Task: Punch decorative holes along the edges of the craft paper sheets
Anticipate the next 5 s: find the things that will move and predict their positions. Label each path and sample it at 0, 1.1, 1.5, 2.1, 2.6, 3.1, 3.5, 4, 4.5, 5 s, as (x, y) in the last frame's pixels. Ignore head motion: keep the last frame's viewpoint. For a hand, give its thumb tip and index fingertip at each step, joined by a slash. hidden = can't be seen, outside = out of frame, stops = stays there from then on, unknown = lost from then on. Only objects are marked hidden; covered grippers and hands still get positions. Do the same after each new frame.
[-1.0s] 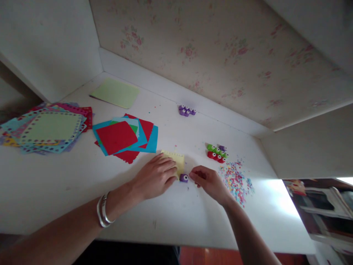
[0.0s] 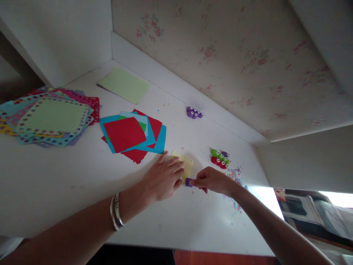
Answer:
purple craft punch: (189, 183) (195, 184) (204, 185) (232, 151) (225, 152) stops
purple craft punch: (194, 116) (194, 116) (194, 116) (194, 116) (194, 116) (195, 116) (197, 135) (199, 173) (197, 174) (191, 176)
left hand: (183, 181)/(186, 174) (183, 179)/(187, 172) (184, 179)/(188, 173) (184, 179)/(188, 172) (183, 179)/(188, 172) (180, 172)/(185, 163) (177, 170)/(185, 159) (183, 165)/(179, 143) (183, 166)/(183, 147) (180, 168)/(187, 155)
right hand: (191, 183)/(201, 192) (197, 187)/(192, 181) (204, 190)/(201, 180) (234, 151)/(229, 150) (226, 146)/(221, 143) (198, 118)/(194, 114) (201, 136)/(198, 133) (204, 179)/(202, 171) (202, 180)/(199, 172) (193, 179)/(190, 171)

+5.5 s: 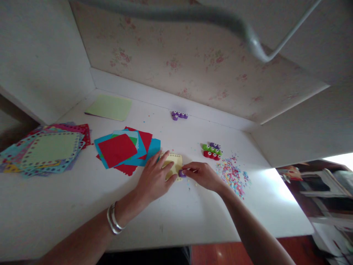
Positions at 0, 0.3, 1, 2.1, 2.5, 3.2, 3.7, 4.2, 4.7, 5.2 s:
purple craft punch: (182, 174) (181, 173) (183, 174) (211, 142) (208, 144) stops
purple craft punch: (175, 118) (175, 118) (175, 118) (175, 118) (175, 118) (180, 125) (190, 171) (184, 173) stops
left hand: (175, 173)/(174, 164) (174, 176)/(175, 166) (173, 176)/(174, 167) (172, 174)/(174, 165) (173, 174)/(174, 165) (167, 175)/(168, 158) (164, 174)/(168, 159) (165, 174)/(170, 163) stops
right hand: (184, 171)/(180, 172) (183, 172)/(180, 173) (183, 173)/(180, 171) (213, 141)/(209, 142) (208, 137)/(204, 136) (181, 125)/(179, 127) (192, 171)/(190, 168) (188, 176)/(184, 171) stops

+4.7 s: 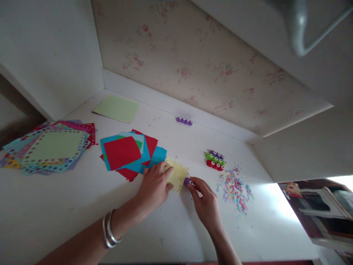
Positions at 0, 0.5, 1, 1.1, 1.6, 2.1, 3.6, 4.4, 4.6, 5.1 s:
left hand: (168, 182)/(173, 170) (169, 183)/(173, 171) (169, 183)/(173, 171) (169, 184)/(173, 172) (169, 183)/(173, 174) (174, 184)/(174, 180) stops
right hand: (190, 185)/(188, 180) (190, 186)/(187, 181) (190, 186)/(188, 181) (190, 185)/(188, 181) (187, 185)/(184, 180) (187, 180)/(184, 179) (182, 181)/(180, 181) (187, 184)/(183, 183) (186, 187)/(180, 183) (185, 186)/(182, 179)

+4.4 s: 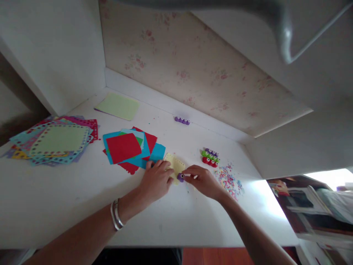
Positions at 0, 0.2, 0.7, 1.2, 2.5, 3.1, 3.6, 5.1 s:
yellow paper with punched edges: (175, 167) (175, 167) (175, 167) (175, 167) (172, 163) (174, 158) (171, 167) (174, 164)
purple craft punch: (181, 177) (181, 177) (181, 177) (195, 179) (205, 148) hidden hidden (204, 149)
purple craft punch: (188, 123) (188, 123) (188, 123) (188, 123) (188, 123) (188, 123) hidden (184, 168)
left hand: (172, 177)/(173, 175) (172, 177)/(174, 174) (172, 178)/(173, 175) (171, 177)/(173, 176) (167, 163)/(166, 148) (171, 156)/(167, 149) (164, 163)/(166, 165) (170, 161)/(168, 158)
right hand: (185, 177)/(181, 176) (184, 180)/(178, 177) (183, 179)/(180, 173) (197, 182)/(194, 175) (210, 149)/(204, 149) (199, 137)/(193, 134) unknown

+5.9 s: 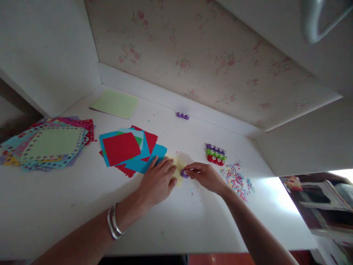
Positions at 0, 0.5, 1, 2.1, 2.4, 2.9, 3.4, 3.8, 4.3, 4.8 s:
purple craft punch: (185, 174) (183, 175) (183, 175) (195, 178) (210, 151) (224, 146) stops
purple craft punch: (187, 117) (187, 117) (187, 117) (187, 117) (187, 117) (187, 117) (187, 117) (188, 118) (195, 144) (190, 172)
left hand: (176, 178)/(178, 168) (175, 178)/(178, 169) (175, 179)/(178, 169) (175, 177)/(178, 170) (174, 177)/(178, 169) (175, 177)/(178, 169) (175, 177)/(178, 169) (173, 172)/(175, 163) (165, 167)/(168, 152) (163, 166)/(169, 151)
right hand: (187, 172)/(183, 172) (185, 173)/(182, 173) (183, 173)/(182, 173) (193, 178)/(191, 177) (212, 153)/(208, 151) (227, 146)/(221, 143) (211, 131)/(206, 126) (186, 120)/(186, 117) (196, 144)/(194, 142) (191, 176)/(191, 169)

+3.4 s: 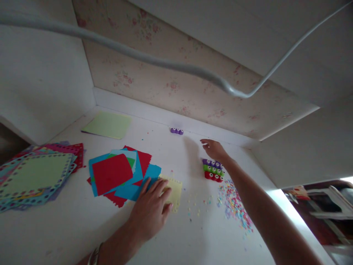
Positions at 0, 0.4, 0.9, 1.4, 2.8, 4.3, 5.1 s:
yellow paper with punched edges: (173, 194) (170, 195) (166, 197) (166, 196) (171, 199) (171, 203) (170, 208)
purple craft punch: (181, 132) (182, 134) (190, 162) (187, 195) (187, 197) (185, 200) (179, 204)
blue paper sheet: (146, 179) (144, 177) (141, 181) (143, 179) (145, 180) (146, 181) (142, 185)
left hand: (171, 203)/(174, 192) (168, 196)/(170, 186) (159, 191)/(162, 173) (157, 190)/(163, 172) (170, 189)/(169, 184) (171, 192)/(172, 187) (170, 198)/(173, 188)
right hand: (206, 146)/(200, 141) (180, 136)/(180, 132) (191, 162)/(190, 159) (187, 200)/(187, 192) (188, 203)/(187, 194) (185, 204)/(182, 196) (182, 203)/(178, 202)

